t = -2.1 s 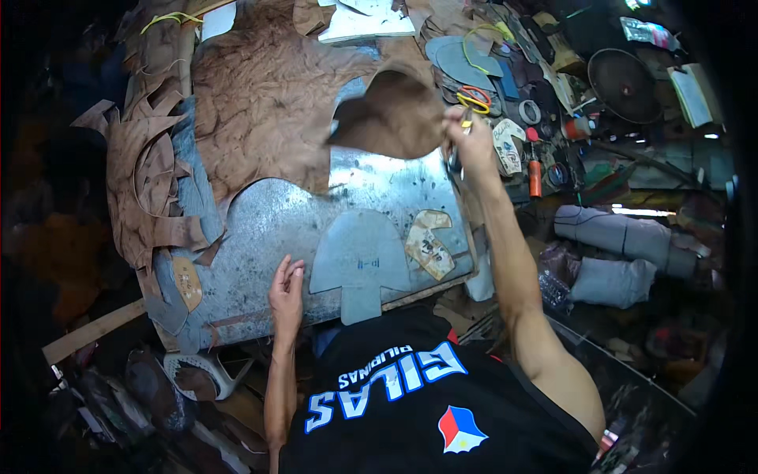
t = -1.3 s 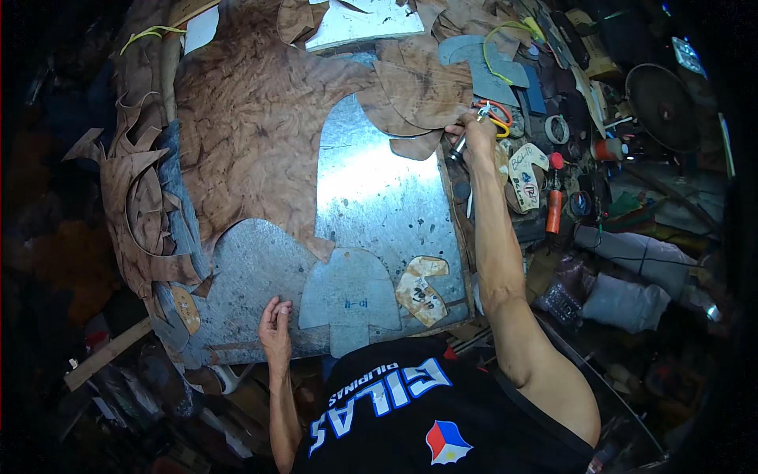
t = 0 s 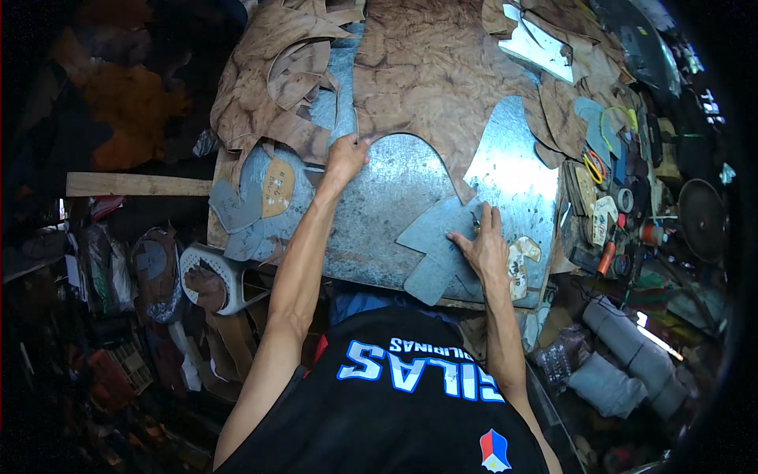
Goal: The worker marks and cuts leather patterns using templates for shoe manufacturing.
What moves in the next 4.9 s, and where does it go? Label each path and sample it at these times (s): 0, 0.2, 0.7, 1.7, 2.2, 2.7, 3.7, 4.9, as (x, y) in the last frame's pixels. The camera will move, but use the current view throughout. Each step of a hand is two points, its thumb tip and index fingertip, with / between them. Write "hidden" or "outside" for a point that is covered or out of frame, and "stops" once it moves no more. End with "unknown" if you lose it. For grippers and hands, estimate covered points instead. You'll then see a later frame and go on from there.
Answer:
large brown leather hide: (424, 69) (429, 84) (410, 156) (405, 144) (408, 137) (412, 124) (428, 126) (436, 130)
blue-grey shoe upper template: (444, 243) (444, 245) (435, 300) (466, 207) (439, 202) stops
leather cutting knife: (476, 223) (477, 227) (505, 304) (479, 289) (491, 270) (458, 263) (526, 163) (462, 247)
left hand: (368, 141)/(363, 144) (384, 167)/(378, 177) (366, 262)/(360, 270) (349, 311)/(346, 319) (336, 214)/(327, 203) (330, 178)/(328, 174) (325, 184)/(318, 169) (389, 239)/(385, 195)
right hand: (456, 233)/(490, 202) (451, 243)/(485, 207) (486, 306)/(495, 292) (479, 267)/(479, 259) (476, 264)/(482, 262) (445, 259)/(451, 254) (529, 171)/(531, 170) (458, 244)/(468, 232)

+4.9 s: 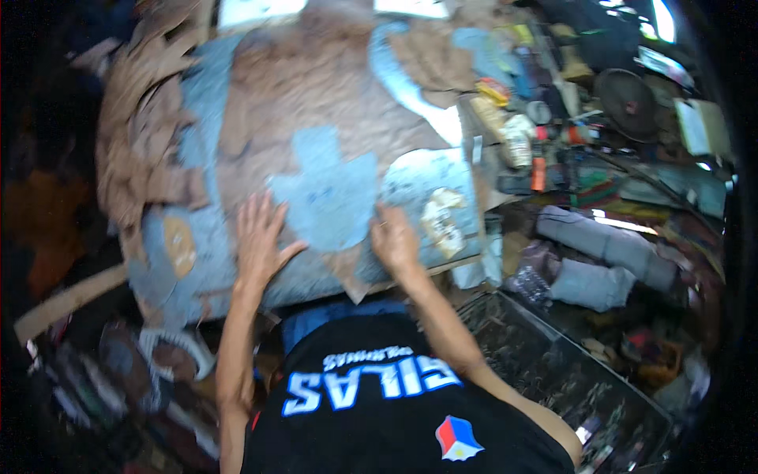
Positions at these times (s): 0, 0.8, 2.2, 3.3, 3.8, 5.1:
blue-grey shoe upper template: (327, 194) (322, 194) (380, 282) (277, 180) (311, 193) (271, 181)
leather cutting knife: (381, 223) (394, 216) (485, 263) (367, 219) (400, 225) (353, 183)
left hand: (304, 246)/(283, 203) (317, 248)/(293, 210) (382, 265)/(388, 249) (256, 260)/(240, 237) (268, 240)/(249, 220) (250, 196)/(232, 180)
right hand: (375, 222)/(382, 205) (379, 216)/(389, 194) (466, 264)/(467, 253) (350, 210)/(346, 196) (386, 221)/(381, 211) (334, 183)/(348, 155)

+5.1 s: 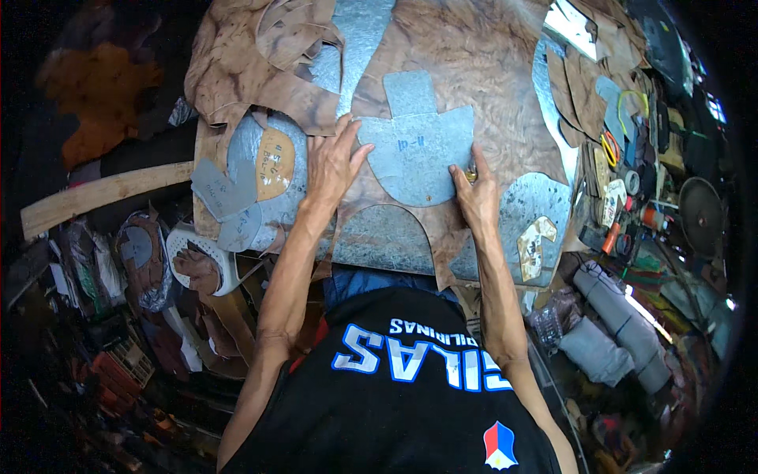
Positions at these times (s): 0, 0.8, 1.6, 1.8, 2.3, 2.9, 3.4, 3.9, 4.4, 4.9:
blue-grey shoe upper template: (417, 145) (434, 152) (432, 158) (431, 159) (433, 143) stops
worn cream L-shaped template: (532, 245) (532, 245) (532, 245) (532, 236) (513, 244) (481, 230) (452, 217) stops
leather cutting knife: (471, 175) (450, 224) (498, 235) (521, 255) (522, 257) (500, 243) (476, 218) (464, 264) (460, 266) (481, 238)
left hand: (369, 145)/(355, 122) (362, 157)/(350, 122) (365, 159)/(352, 120) (365, 160)/(352, 122) (365, 153)/(352, 117) (363, 135)/(351, 99) (368, 138)/(354, 100) (373, 158)/(360, 122) (423, 215)/(424, 178) (421, 244)/(424, 201)
right hand: (455, 167)/(475, 147) (443, 221)/(454, 194) (495, 228)/(502, 210) (514, 249)/(536, 240) (514, 249)/(527, 243) (489, 234)/(487, 231) (466, 217)/(466, 213) (460, 257)/(468, 244) (455, 259)/(463, 241) (475, 235)/(484, 215)

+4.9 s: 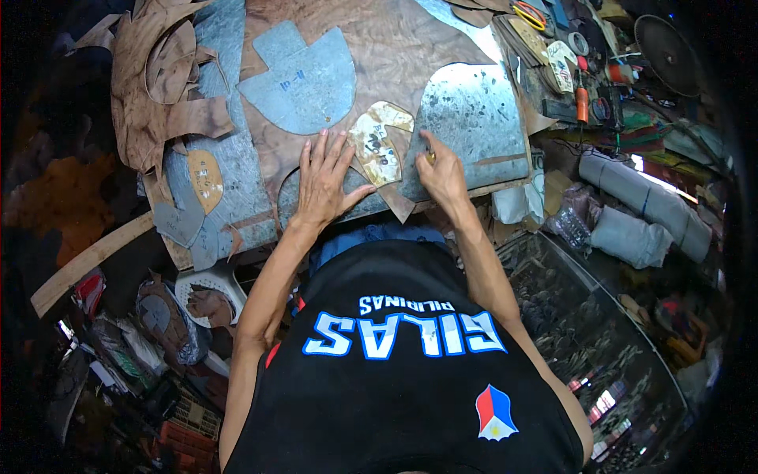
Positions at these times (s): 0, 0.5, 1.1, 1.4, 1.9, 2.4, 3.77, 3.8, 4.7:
worn cream L-shaped template: (375, 142) (375, 142) (370, 146) (395, 126) (400, 138) (386, 136) (380, 135) (383, 133) (440, 41)
leather cutting knife: (430, 155) (428, 150) (386, 123) (460, 113) (406, 204) (406, 192) (417, 176) (418, 172) (538, 42)
left hand: (369, 187)/(350, 145) (375, 191)/(349, 149) (375, 189)/(353, 148) (376, 188)/(354, 148) (362, 176)/(348, 147) (348, 168)/(341, 144) (352, 173)/(345, 148) (352, 175)/(344, 150) (416, 132)/(398, 97)
right hand: (420, 155)/(423, 132) (422, 150)/(418, 127) (385, 124)/(382, 98) (434, 95)/(434, 97) (393, 171)/(393, 165) (392, 183)/(389, 178) (405, 166)/(404, 160) (402, 162)/(403, 158) (523, 44)/(534, 35)

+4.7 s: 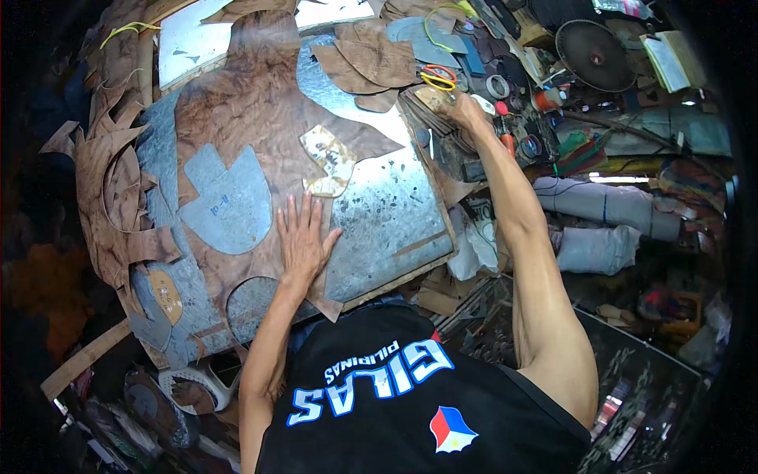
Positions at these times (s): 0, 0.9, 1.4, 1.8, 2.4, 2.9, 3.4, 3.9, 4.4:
leather cutting knife: (452, 101) (447, 101) (442, 105) (442, 106) (442, 106) (439, 104) (439, 103) (438, 103) (433, 102)
left hand: (338, 231)/(316, 201) (339, 208)/(314, 178) unknown

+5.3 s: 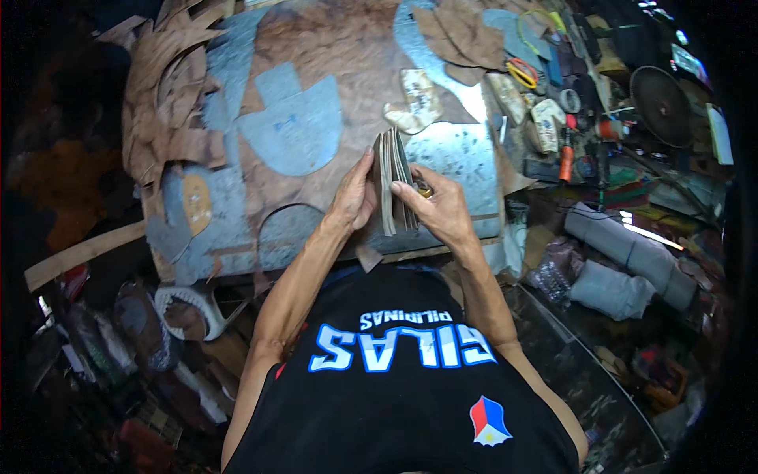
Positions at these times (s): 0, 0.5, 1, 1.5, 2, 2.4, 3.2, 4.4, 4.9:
leather cutting knife: (422, 187) (384, 216) (362, 232) (353, 238) (346, 240) (356, 262) (439, 216) (442, 222) hidden
stack of leather pieces with tan template: (394, 180) (347, 208) (333, 217) (325, 222) (322, 219) (303, 203) (402, 195) (415, 202) (418, 198)
left hand: (367, 151)/(391, 152) (326, 176)/(350, 177) (311, 185)/(336, 182) (301, 186)/(329, 190) (303, 183)/(330, 183) (285, 167)/(318, 162) (372, 198)/(378, 177) (412, 213)/(401, 193) (414, 209)/(402, 187)
right hand: (397, 186)/(402, 173) (356, 216)/(356, 200) (335, 230)/(342, 211) (325, 234)/(332, 214) (316, 237)/(332, 204) (341, 224)/(341, 226) (426, 213)/(436, 196) (436, 216)/(443, 193) (440, 214)/(442, 194)

